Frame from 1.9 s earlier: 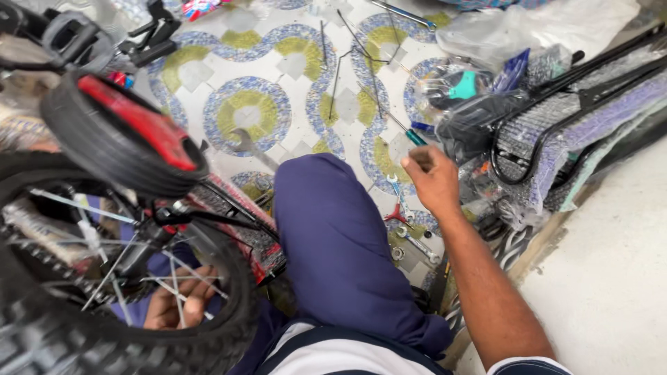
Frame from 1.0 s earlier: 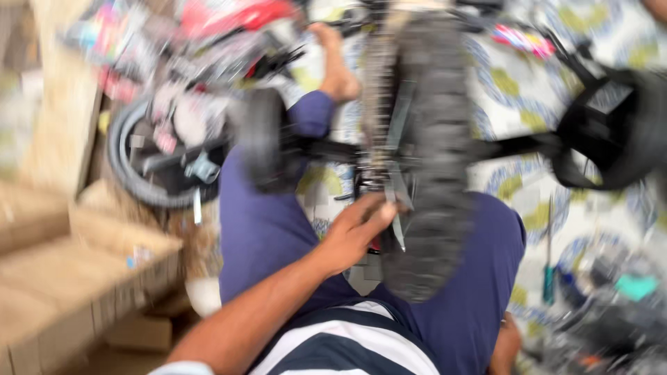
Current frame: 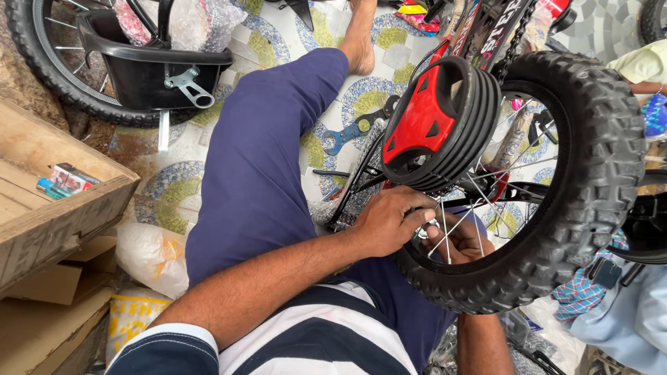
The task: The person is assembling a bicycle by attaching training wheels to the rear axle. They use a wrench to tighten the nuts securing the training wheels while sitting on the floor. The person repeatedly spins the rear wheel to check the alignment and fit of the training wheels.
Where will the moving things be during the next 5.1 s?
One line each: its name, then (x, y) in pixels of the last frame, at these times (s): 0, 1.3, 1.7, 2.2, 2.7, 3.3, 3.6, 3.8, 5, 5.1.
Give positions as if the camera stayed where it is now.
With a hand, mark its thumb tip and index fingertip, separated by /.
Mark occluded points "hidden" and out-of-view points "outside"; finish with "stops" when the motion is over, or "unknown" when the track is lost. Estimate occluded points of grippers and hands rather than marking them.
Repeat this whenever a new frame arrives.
left hand: (430, 215)/(433, 207) (433, 212)/(435, 208) (433, 212)/(436, 205) (433, 211)/(437, 205) (431, 236)/(429, 212) (426, 247)/(433, 231) (441, 241)/(425, 218) (439, 232)/(427, 218) (433, 215)/(424, 213) (434, 215)/(425, 213)
right hand: (433, 228)/(437, 214) (443, 232)/(440, 219) (437, 226)/(440, 215) (435, 229)/(437, 213) (432, 246)/(447, 223) (408, 302)/(428, 272) (442, 277)/(447, 251) (431, 243)/(435, 218) (433, 230)/(438, 214) (435, 230)/(443, 216)

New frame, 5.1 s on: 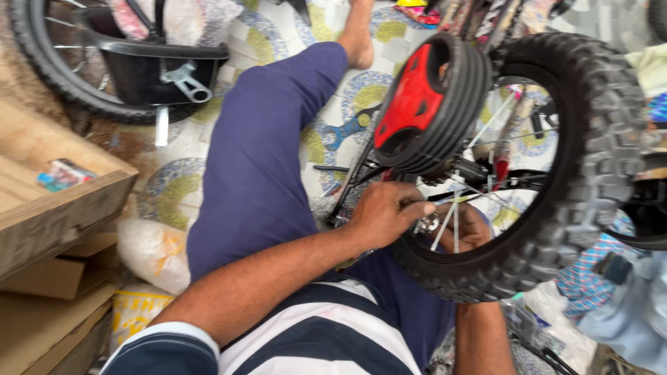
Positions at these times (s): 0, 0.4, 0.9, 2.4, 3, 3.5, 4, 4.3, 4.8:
red and black child's bicycle with training wheels: (495, 151) (486, 150) (494, 153) (483, 145) (481, 148) (478, 147) (481, 150) (469, 145) (463, 151)
small round silver spoke wrench: (428, 223) (423, 207) hidden (425, 227) (423, 217) (421, 213) (419, 212) (414, 214) (413, 224)
left hand: (432, 208)/(422, 205) (436, 217)/(432, 200) (443, 219)/(426, 201) (433, 220)/(416, 186) (423, 197)/(420, 187) (425, 195)/(420, 192) (426, 214)/(423, 194) (423, 227)/(421, 206) (428, 235)/(424, 212)
right hand: (433, 224)/(441, 209) (438, 229)/(438, 215) (404, 283)/(428, 239) (433, 236)/(427, 213) (438, 225)/(445, 205) (422, 224)/(436, 202) (423, 222)/(424, 206) (433, 229)/(431, 211) (420, 230)/(418, 212)

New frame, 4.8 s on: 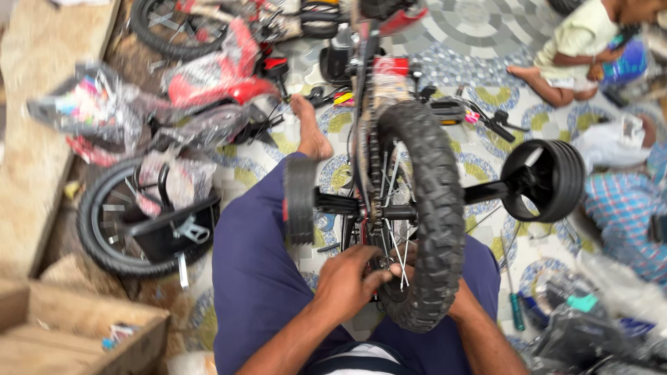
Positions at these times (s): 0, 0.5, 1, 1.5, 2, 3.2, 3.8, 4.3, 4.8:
red and black child's bicycle with training wheels: (396, 187) (396, 178) (372, 177) (389, 177) (371, 178) (346, 179) (370, 181) (364, 180) (364, 180)
left hand: (388, 272)/(380, 253) (484, 264)/(408, 180) (375, 329)/(363, 264) (402, 203)/(373, 146) (376, 294)/(367, 258) (332, 269)/(324, 240) (379, 273)/(373, 245) (341, 286)/(334, 257) (366, 268)/(371, 261)
right hand: (400, 266)/(395, 250) (400, 256)/(404, 248) (414, 242)/(414, 223) (381, 247)/(389, 228) (378, 248)/(386, 226) stops

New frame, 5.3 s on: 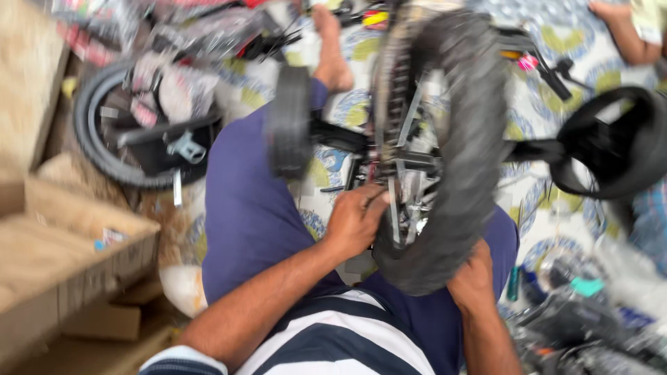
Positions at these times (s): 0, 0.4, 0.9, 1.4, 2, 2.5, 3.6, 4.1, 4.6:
red and black child's bicycle with training wheels: (422, 141) (446, 142) (463, 139) (445, 141) (440, 139) (442, 141) (435, 139) (441, 142) (438, 145)
small round silver spoke wrench: (419, 226) (426, 222) (411, 216) (400, 221) (385, 206) (411, 219) (393, 206) (410, 218) (409, 221)
left hand: (391, 196)/(391, 196) (406, 206)/(411, 198) (406, 220)/(408, 203) (412, 237)/(417, 216) (392, 214)/(398, 198) (409, 233)/(420, 213) (395, 212)/(399, 194) (406, 229)/(417, 211) (407, 235)/(416, 213)
right hand: (438, 240)/(439, 225) (428, 230)/(435, 211) (430, 227)/(434, 210) (397, 292)/(418, 253) (411, 294)/(436, 274) (433, 288)/(465, 266) (464, 275)/(501, 239) (459, 279)/(499, 246) (458, 282)/(498, 249)

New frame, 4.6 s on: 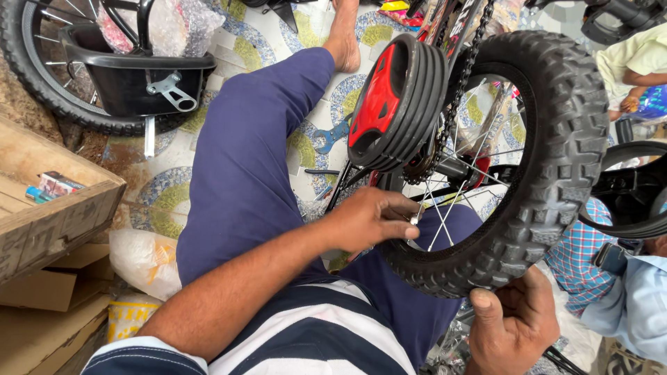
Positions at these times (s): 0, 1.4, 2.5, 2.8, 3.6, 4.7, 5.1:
red and black child's bicycle with training wheels: (467, 148) (450, 150) (380, 114) (452, 134) (454, 135) (456, 135) (381, 117)
left hand: (416, 232)/(419, 210) (418, 222)/(415, 209) (527, 209)/(479, 116) (579, 218)/(492, 116) (573, 149)/(524, 90) (567, 248)/(498, 134) (362, 251)/(350, 207)
right hand: (477, 286)/(508, 257) (406, 225)/(411, 211) (382, 205)/(395, 178) (384, 207)/(397, 180) (384, 208)/(398, 180) (389, 206)/(401, 180) (381, 206)/(396, 179)

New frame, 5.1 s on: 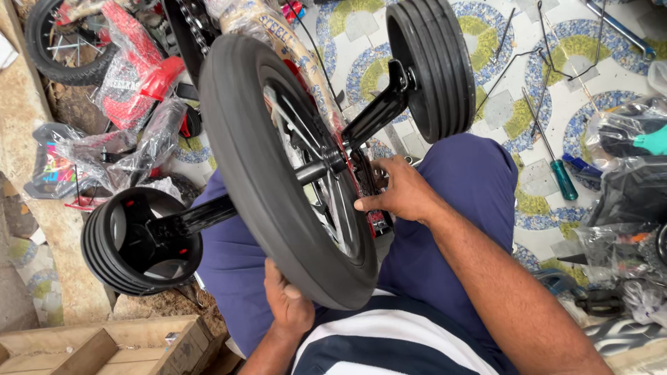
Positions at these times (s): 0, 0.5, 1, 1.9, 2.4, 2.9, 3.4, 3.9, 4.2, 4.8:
red and black child's bicycle with training wheels: (302, 151) (305, 153) (308, 153) (328, 145) (339, 123) (332, 133) (331, 132) (339, 123) (325, 136) (326, 136)
small round silver spoke wrench: hidden hidden hidden hidden (403, 210) (394, 205) (358, 221) (364, 213) (354, 230) (359, 231)
left hand: (301, 289)/(300, 250) (324, 315)/(289, 231) (353, 294)/(343, 259) (331, 210)/(339, 204) (339, 209)/(348, 204) (343, 207)/(351, 200) (344, 234)/(357, 203) (374, 217)/(360, 199) (344, 240)/(358, 209) (349, 241)/(360, 204)
right hand: (359, 211)/(375, 167) (361, 211)/(378, 167) (360, 213)/(376, 171) (400, 218)/(396, 191) (402, 212)/(398, 190) (396, 207)/(392, 189) (375, 229)/(382, 207) (399, 265)/(386, 228) (381, 292)/(380, 239) (395, 290)/(394, 243)

